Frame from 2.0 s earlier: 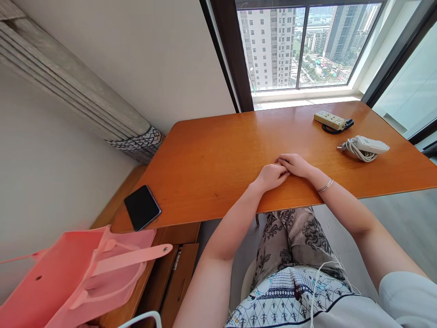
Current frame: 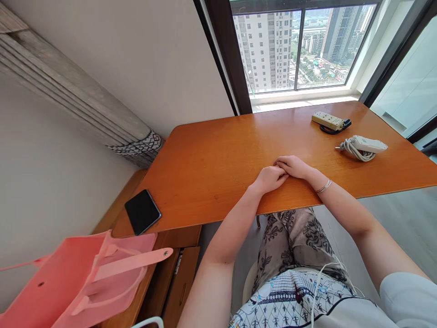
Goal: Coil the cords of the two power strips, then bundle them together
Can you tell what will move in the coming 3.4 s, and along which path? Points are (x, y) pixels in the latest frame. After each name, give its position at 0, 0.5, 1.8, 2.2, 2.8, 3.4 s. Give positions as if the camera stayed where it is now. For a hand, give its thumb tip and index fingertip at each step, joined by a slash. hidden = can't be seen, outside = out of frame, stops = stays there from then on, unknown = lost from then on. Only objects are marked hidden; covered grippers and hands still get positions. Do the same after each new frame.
white power strip with white cord: (367, 146) (367, 146) (361, 145) (345, 145) (299, 157) (304, 146)
left hand: (286, 175)/(284, 179) (286, 175)/(285, 179) (286, 174)/(287, 177) (286, 174)/(289, 171) (287, 167)/(279, 149) (259, 150)/(259, 150)
right hand: (277, 163)/(274, 168) (277, 163)/(274, 168) (362, 150)/(362, 140) (338, 151)/(352, 150) (295, 145)/(290, 157) (297, 149)/(304, 146)

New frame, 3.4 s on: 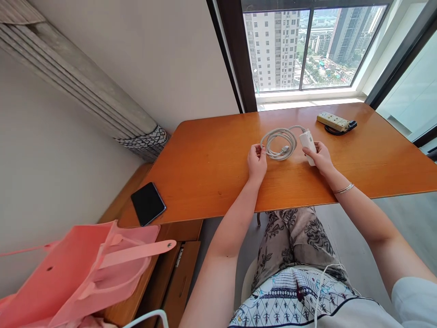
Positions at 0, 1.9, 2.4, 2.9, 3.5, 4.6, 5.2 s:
white power strip with white cord: (308, 146) (408, 143) (401, 149) (395, 154) (390, 156) (403, 153) (392, 148)
left hand: (263, 148)/(263, 148) (129, 145)/(129, 142) (188, 155)/(182, 141) (234, 185)/(243, 168) (228, 171)/(227, 172) (200, 175)/(204, 161) (196, 151)/(198, 149)
right hand: (301, 148)/(308, 145) (386, 151)/(408, 142) (384, 157)/(402, 149) (383, 160)/(396, 153) (380, 161)/(392, 152) (356, 139)/(356, 134) (328, 129)/(343, 116)

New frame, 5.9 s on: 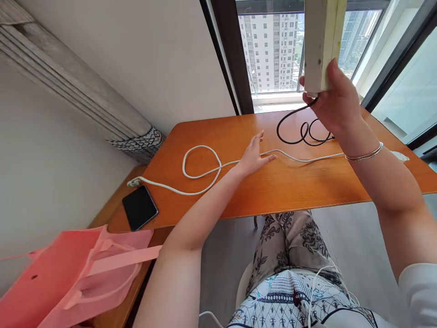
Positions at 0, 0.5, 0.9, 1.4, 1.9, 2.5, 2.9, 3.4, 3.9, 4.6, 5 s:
white power strip with white cord: (398, 156) (398, 156) (398, 156) (398, 156) (398, 156) (398, 156) (398, 156) (384, 151) (378, 148) (300, 151) (301, 152)
yellow power strip with black cord: (324, 44) (366, 21) (423, 53) (417, 138) (417, 167) (402, 159) (398, 156) (399, 157) (398, 157) (324, 160) (324, 160)
left hand: (276, 156)/(265, 131) (316, 176)/(318, 169) (236, 99)/(240, 107) (230, 117)/(220, 106) (195, 140)/(190, 127) (208, 160)/(209, 158) (219, 171)/(219, 164) (216, 167)/(220, 161) (229, 164)/(229, 164) (258, 137)/(256, 145) (271, 141)/(266, 149)
right hand: (323, 56)/(313, 72) (386, 16)/(360, 19) (425, 62)/(408, 53) (407, 133)/(399, 133) (399, 158)/(399, 162) (389, 155)/(385, 155) unknown

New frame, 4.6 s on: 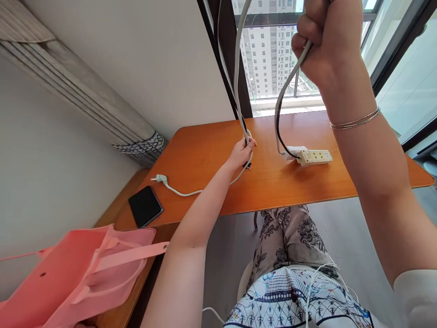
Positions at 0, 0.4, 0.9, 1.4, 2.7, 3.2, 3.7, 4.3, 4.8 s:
white power strip with white cord: (296, 151) (296, 152) (293, 152) (294, 156) (275, 150) (261, 148) (261, 147) (273, 162) (271, 163)
yellow power strip with black cord: (315, 157) (315, 156) (316, 156) (315, 160) (292, 165) (278, 166) (277, 167) (284, 174) (277, 176)
left hand: (256, 139)/(254, 146) (268, 142)/(263, 149) (221, 144)/(215, 146) (220, 147)/(212, 139) (265, 147)/(265, 150) (255, 151)/(254, 153) (253, 153)/(253, 155) (261, 160)/(256, 163) (254, 155)/(247, 162)
right hand: outside outside (381, 5)/(389, 5) (356, 9)/(358, 10) (364, 29)/(379, 28) (350, 93)/(347, 81) (337, 101)/(349, 108) (358, 82)/(353, 90) (360, 129)/(356, 134)

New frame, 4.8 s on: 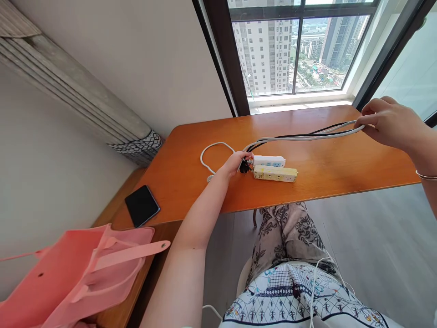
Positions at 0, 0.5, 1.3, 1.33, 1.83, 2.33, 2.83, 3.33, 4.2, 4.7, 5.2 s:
white power strip with white cord: (269, 161) (272, 159) (285, 182) (285, 181) (285, 174) (278, 142) (289, 140) (292, 136) (304, 163) (305, 174) (298, 172)
yellow power strip with black cord: (275, 174) (277, 176) (287, 194) (287, 194) (293, 188) (300, 164) (301, 157) (301, 160) (302, 181) (304, 186) (301, 182)
left hand: (252, 154)/(244, 160) (251, 149)/(241, 160) (273, 171)/(264, 179) (276, 174)/(265, 181) (283, 164)/(271, 171) (267, 118)/(268, 140) (256, 113)/(266, 136) (269, 121)/(274, 148) (286, 139)/(284, 168) (297, 161)/(283, 174) (284, 162)/(276, 164)
right hand: (358, 126)/(354, 132) (337, 150)/(332, 151) (323, 102)/(337, 69) (324, 98)/(336, 64) unknown

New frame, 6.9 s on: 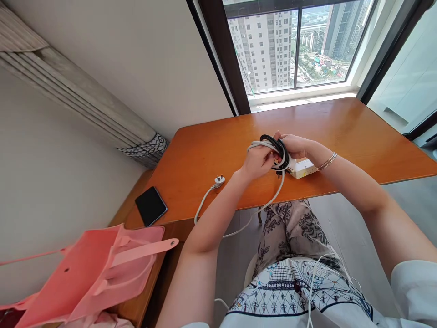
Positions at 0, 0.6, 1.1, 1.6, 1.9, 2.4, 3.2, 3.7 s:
white power strip with white cord: (296, 164) (295, 166) (286, 166) (279, 164) (278, 163) (278, 161) (286, 161) (290, 160)
yellow power strip with black cord: (304, 169) (303, 171) (299, 176) (297, 176) (297, 176) (288, 172) (307, 174) (303, 175)
left hand: (272, 154)/(276, 155) (274, 156)/(279, 156) (271, 153)/(272, 150) (272, 156)/(274, 148) (273, 153)/(274, 144) (268, 133)/(272, 128) (257, 129)/(263, 128) (271, 130)/(273, 116)
right hand: (263, 150)/(270, 148) (273, 165)/(268, 155) (262, 141)/(259, 141) (276, 142)/(267, 137) (283, 146)/(274, 148) (277, 148)/(263, 136) (279, 169)/(279, 164) (270, 148)/(265, 124)

